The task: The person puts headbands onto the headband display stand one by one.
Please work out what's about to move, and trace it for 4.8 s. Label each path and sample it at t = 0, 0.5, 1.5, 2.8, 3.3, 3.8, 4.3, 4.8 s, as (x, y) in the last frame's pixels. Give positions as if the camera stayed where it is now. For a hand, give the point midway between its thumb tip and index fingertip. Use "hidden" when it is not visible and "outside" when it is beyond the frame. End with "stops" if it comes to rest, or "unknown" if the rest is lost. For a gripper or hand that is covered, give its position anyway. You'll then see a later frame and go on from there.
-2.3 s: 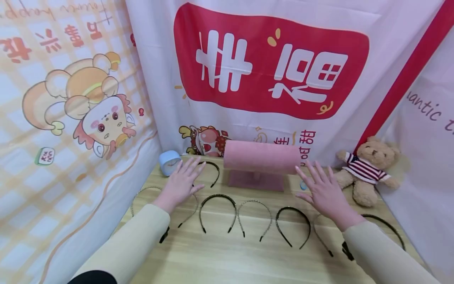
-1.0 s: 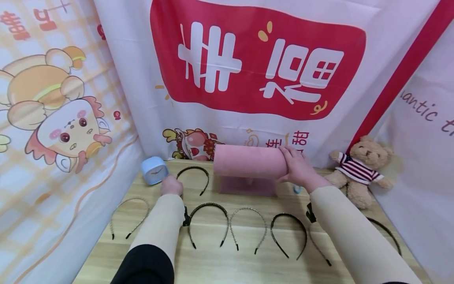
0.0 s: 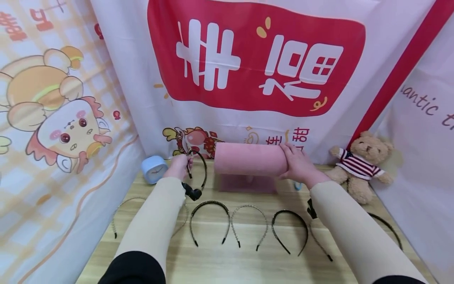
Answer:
dark brown braided headband: (199, 159) (200, 151) (207, 155) (229, 156) (230, 157) (245, 158) (261, 159) (269, 159)
left hand: (188, 156) (197, 145) (204, 145) (222, 150) (229, 148) (245, 149) (260, 150) (268, 151)

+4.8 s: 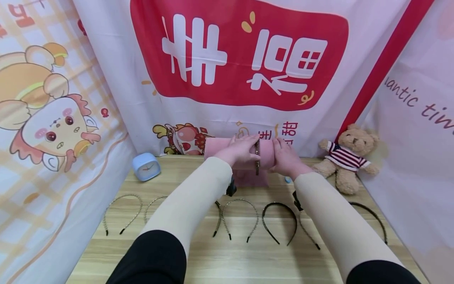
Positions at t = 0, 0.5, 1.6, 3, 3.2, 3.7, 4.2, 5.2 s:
thin gold headband: (125, 199) (125, 199) (126, 199) (128, 192) (125, 186) (157, 163) (183, 162) (203, 148)
left hand: (256, 146) (242, 145) (123, 196) (121, 182) (124, 173) (156, 151) (185, 147) (204, 135)

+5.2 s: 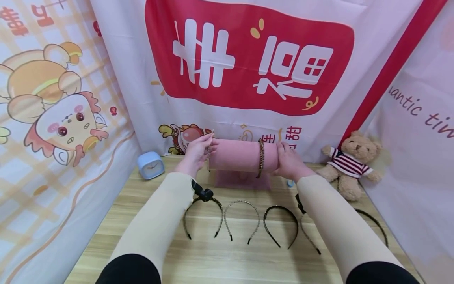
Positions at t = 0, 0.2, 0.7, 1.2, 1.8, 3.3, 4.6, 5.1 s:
thin gold headband: (210, 148) (213, 151) (219, 153) (220, 154) (224, 154) (251, 158) (255, 158) (255, 158)
left hand: (209, 136) (214, 136) (220, 141) (221, 145) (225, 148) (252, 147) (254, 148) (242, 136)

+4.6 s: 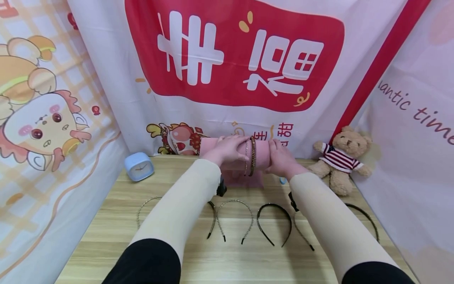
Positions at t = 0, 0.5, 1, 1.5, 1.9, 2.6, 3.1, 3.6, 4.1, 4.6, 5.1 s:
thin pale twisted headband: (150, 200) (150, 200) (150, 200) (150, 200) (154, 203) (153, 201) (155, 197) (156, 188) (167, 181) (174, 172) (175, 168)
left hand: (246, 147) (233, 134) (167, 166) (145, 197) (144, 202) (140, 200) (144, 195) (152, 184) (160, 174) (163, 171) (168, 164)

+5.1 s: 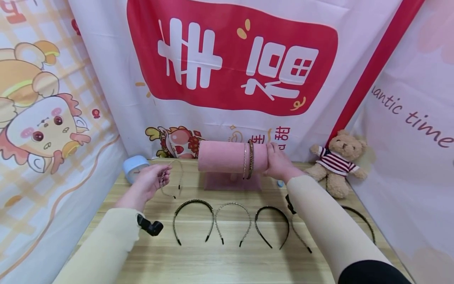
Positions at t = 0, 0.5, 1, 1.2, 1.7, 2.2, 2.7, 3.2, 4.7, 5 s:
thin pale twisted headband: (175, 168) (176, 167) (178, 166) (177, 165) (185, 156) (196, 152) (206, 153) (208, 154) (210, 156) (214, 157)
left hand: (167, 166) (170, 168) (173, 162) (175, 160) (183, 148) (194, 140) (206, 138) (210, 142) (210, 154) (214, 156)

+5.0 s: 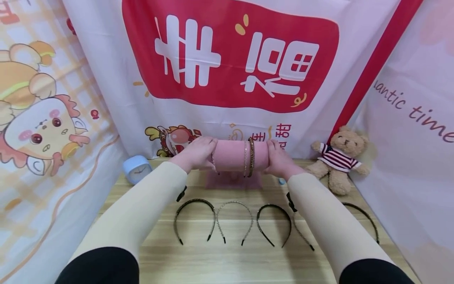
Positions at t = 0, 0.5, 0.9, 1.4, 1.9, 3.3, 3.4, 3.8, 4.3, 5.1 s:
thin pale twisted headband: (214, 155) (232, 157) (240, 156) stops
dark ridged headband: (194, 203) (194, 203) (194, 203) (194, 203) (194, 203) (195, 196) (191, 193) (184, 182) (178, 166) (203, 153)
left hand: (214, 155) (232, 152) (240, 152) (241, 151) (215, 145) (184, 195) (182, 192) (180, 183) (176, 162) (201, 138)

